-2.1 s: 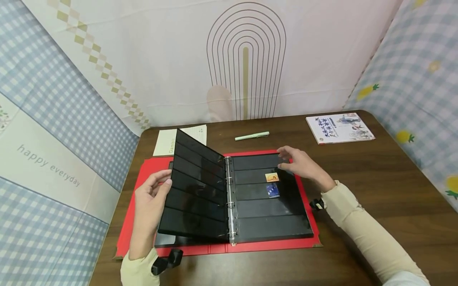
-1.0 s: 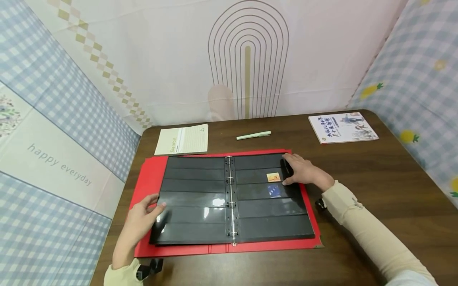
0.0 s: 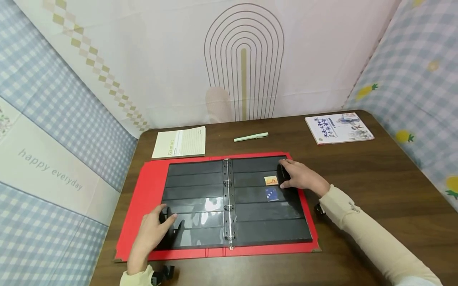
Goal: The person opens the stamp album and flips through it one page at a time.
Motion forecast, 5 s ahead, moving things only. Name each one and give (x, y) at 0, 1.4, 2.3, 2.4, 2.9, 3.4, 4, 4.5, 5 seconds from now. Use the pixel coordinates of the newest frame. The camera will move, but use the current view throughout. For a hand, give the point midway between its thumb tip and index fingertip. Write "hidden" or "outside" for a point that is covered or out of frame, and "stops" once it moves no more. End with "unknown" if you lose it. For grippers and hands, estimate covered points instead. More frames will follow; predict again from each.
left hand: (173, 209) (201, 214) stops
right hand: (281, 173) (280, 169) (279, 168) (279, 168) (280, 170) (279, 170) (283, 163) (289, 159) (294, 159)

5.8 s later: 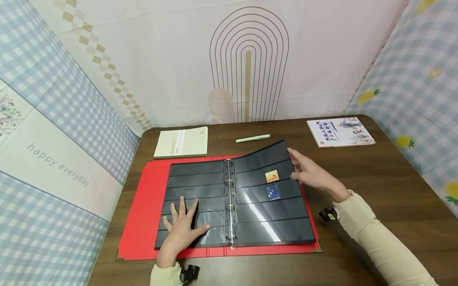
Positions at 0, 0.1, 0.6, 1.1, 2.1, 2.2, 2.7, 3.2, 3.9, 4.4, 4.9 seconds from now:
black album page with orange and dark blue stamps: (269, 195) (269, 194) (266, 190) (261, 186) (252, 180) (250, 180) (243, 178) (234, 178) (227, 179) (220, 179) (212, 183)
right hand: (290, 161) (290, 159) (284, 150) (275, 145) (261, 138) (259, 137) (251, 135) (240, 138) (226, 137) (218, 139) (219, 143)

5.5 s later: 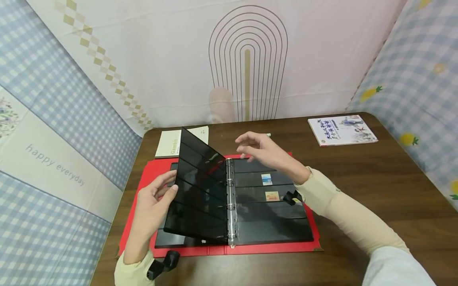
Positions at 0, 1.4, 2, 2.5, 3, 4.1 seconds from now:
black album page with orange and dark blue stamps: (200, 190) (192, 197) (192, 199) stops
left hand: (179, 178) (162, 195) (166, 199) (171, 204) (179, 210) (183, 212)
right hand: (239, 146) (274, 152) (279, 158) (280, 165) (280, 170) (282, 164)

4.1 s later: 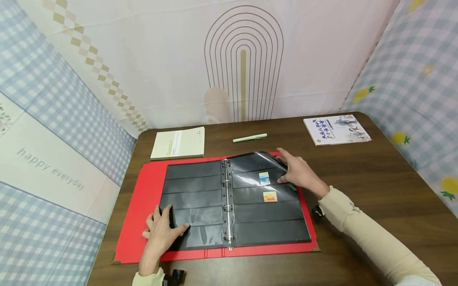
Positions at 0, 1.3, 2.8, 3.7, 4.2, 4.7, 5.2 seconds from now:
black album page with light blue and orange stamps: (267, 198) (267, 194) (254, 183) (235, 179) (225, 179) (210, 184) (201, 189)
left hand: (180, 214) (212, 213) (214, 210) (214, 211) (202, 198) (200, 181) (182, 184)
right hand: (279, 164) (289, 165) (266, 144) (238, 142) (224, 143) (216, 142) (228, 147)

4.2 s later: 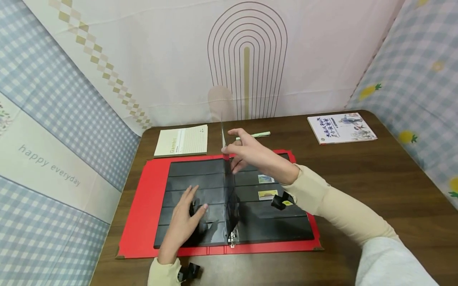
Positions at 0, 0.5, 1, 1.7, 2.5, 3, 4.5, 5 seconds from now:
black album page with light blue and orange stamps: (227, 176) (212, 182) (203, 186) (198, 190) (192, 194) (190, 197) (195, 201) (195, 201)
left hand: (205, 195) (202, 179) (184, 181) (176, 189) (164, 197) (160, 204) (168, 212) (177, 202)
right hand: (227, 141) (218, 140) (231, 145) (252, 151) (273, 154) (276, 159) (280, 169) (281, 169)

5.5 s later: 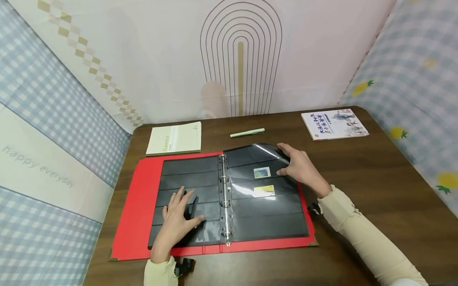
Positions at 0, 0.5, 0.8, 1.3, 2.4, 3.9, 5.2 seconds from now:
black album page with blue-green and yellow stamps: (265, 191) (265, 189) (265, 190) (264, 187) (246, 179) (221, 175) (203, 186)
right hand: (279, 159) (284, 153) (288, 157) (283, 154) (254, 140) (217, 133) (216, 141)

